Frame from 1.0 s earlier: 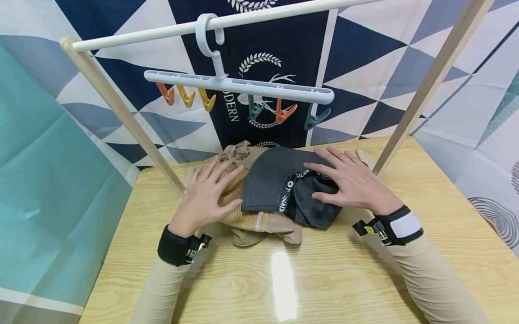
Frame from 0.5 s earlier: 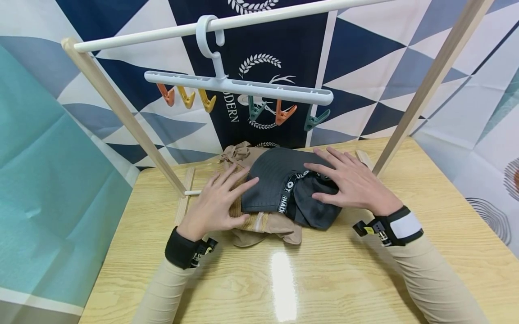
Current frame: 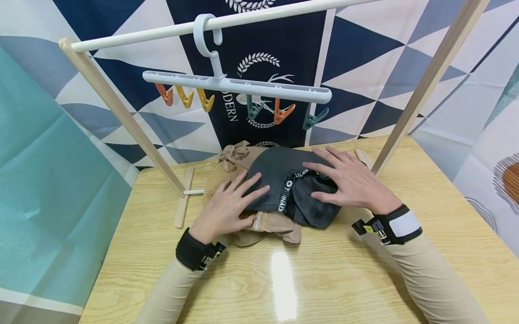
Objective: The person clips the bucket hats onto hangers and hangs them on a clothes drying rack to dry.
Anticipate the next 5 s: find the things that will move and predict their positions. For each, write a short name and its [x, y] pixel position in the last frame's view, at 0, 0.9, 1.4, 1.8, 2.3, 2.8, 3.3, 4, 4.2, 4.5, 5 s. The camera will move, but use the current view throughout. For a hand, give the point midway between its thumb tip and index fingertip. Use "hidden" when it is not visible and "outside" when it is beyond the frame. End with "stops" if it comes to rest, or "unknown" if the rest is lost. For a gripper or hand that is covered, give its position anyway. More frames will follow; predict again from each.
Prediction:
dark gray bucket hat with lettered band: [290, 185] [291, 185] [290, 184] [291, 184] [292, 184] [297, 181] [293, 179] [278, 173] [279, 170] [280, 171] [284, 169]
left hand: [271, 202] [272, 197] [269, 197] [267, 194] [267, 192] [261, 183] [242, 175] [226, 168] [226, 168] [228, 169] [235, 172]

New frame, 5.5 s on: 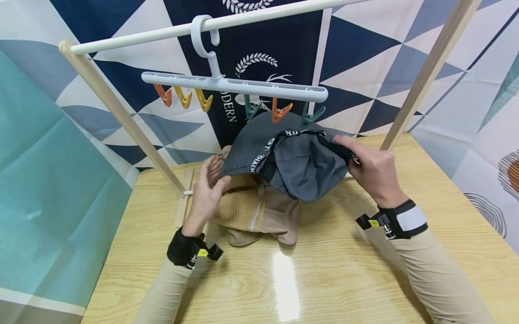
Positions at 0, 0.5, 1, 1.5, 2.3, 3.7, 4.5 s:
dark gray bucket hat with lettered band: [290, 156] [290, 152] [288, 153] [281, 160] [265, 173] [256, 171] [256, 174]
left hand: [230, 166] [239, 166] [254, 173] [260, 180] [251, 175] [244, 174] [244, 176]
right hand: [355, 146] [357, 142] [350, 141] [340, 148] [323, 166] [319, 175] [318, 173]

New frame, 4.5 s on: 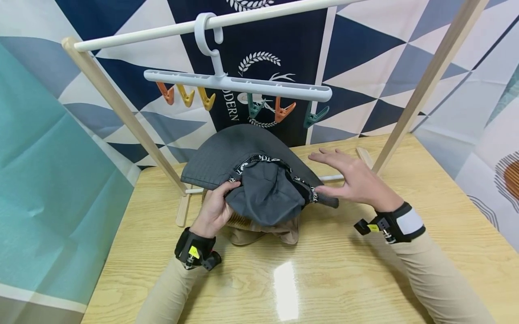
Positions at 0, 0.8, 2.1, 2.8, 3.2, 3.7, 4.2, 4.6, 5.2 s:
dark gray bucket hat with lettered band: [258, 174] [264, 186] [276, 216] [286, 219] [294, 192] [304, 172] [299, 172] [292, 173] [285, 178]
left hand: [246, 176] [244, 183] [259, 204] [262, 200] [246, 169] [245, 166] [254, 170] [267, 186] [275, 193]
right hand: [320, 173] [340, 144] [313, 183] [318, 188] [329, 166] [341, 149] [338, 151] [332, 154] [322, 163]

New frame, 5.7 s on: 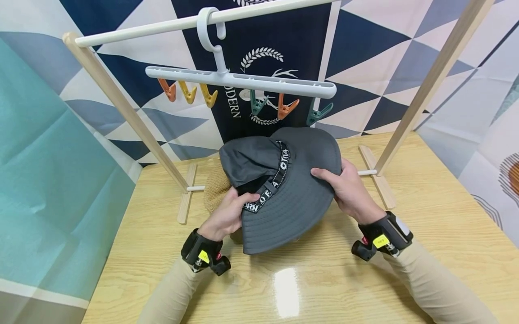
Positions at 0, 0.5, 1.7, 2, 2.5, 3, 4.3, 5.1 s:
dark gray bucket hat with lettered band: [281, 183] [279, 185] [297, 199] [298, 197] [299, 191] [298, 180] [290, 178] [277, 188]
left hand: [271, 189] [266, 191] [274, 205] [276, 206] [273, 199] [266, 186] [255, 181] [246, 193]
right hand: [323, 162] [341, 147] [342, 155] [335, 160] [340, 154] [347, 149] [342, 148] [340, 153]

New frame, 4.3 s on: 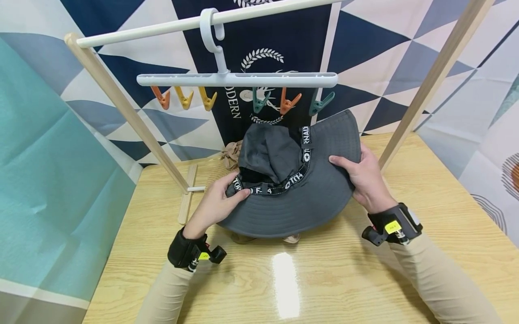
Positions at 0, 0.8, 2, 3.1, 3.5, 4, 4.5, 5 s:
dark gray bucket hat with lettered band: [290, 178] [277, 188] [287, 191] [296, 177] [290, 174] [273, 172] stops
left hand: [256, 182] [247, 193] [248, 205] [233, 183] [233, 177] [253, 174] [262, 166] [260, 162]
right hand: [341, 148] [340, 153] [334, 161] [344, 175] [345, 170] [343, 168] [341, 166] [343, 161]

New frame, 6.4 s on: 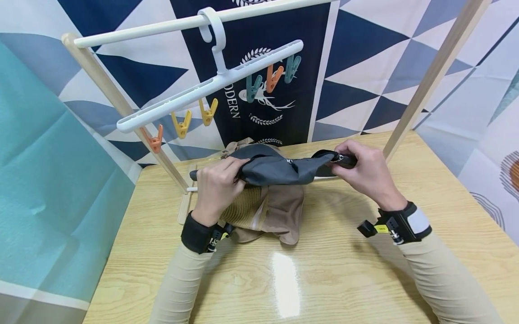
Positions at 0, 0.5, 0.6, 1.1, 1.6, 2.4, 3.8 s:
right hand: [343, 160] [339, 166] [337, 166] [339, 154] [348, 118] [349, 89] [320, 46]

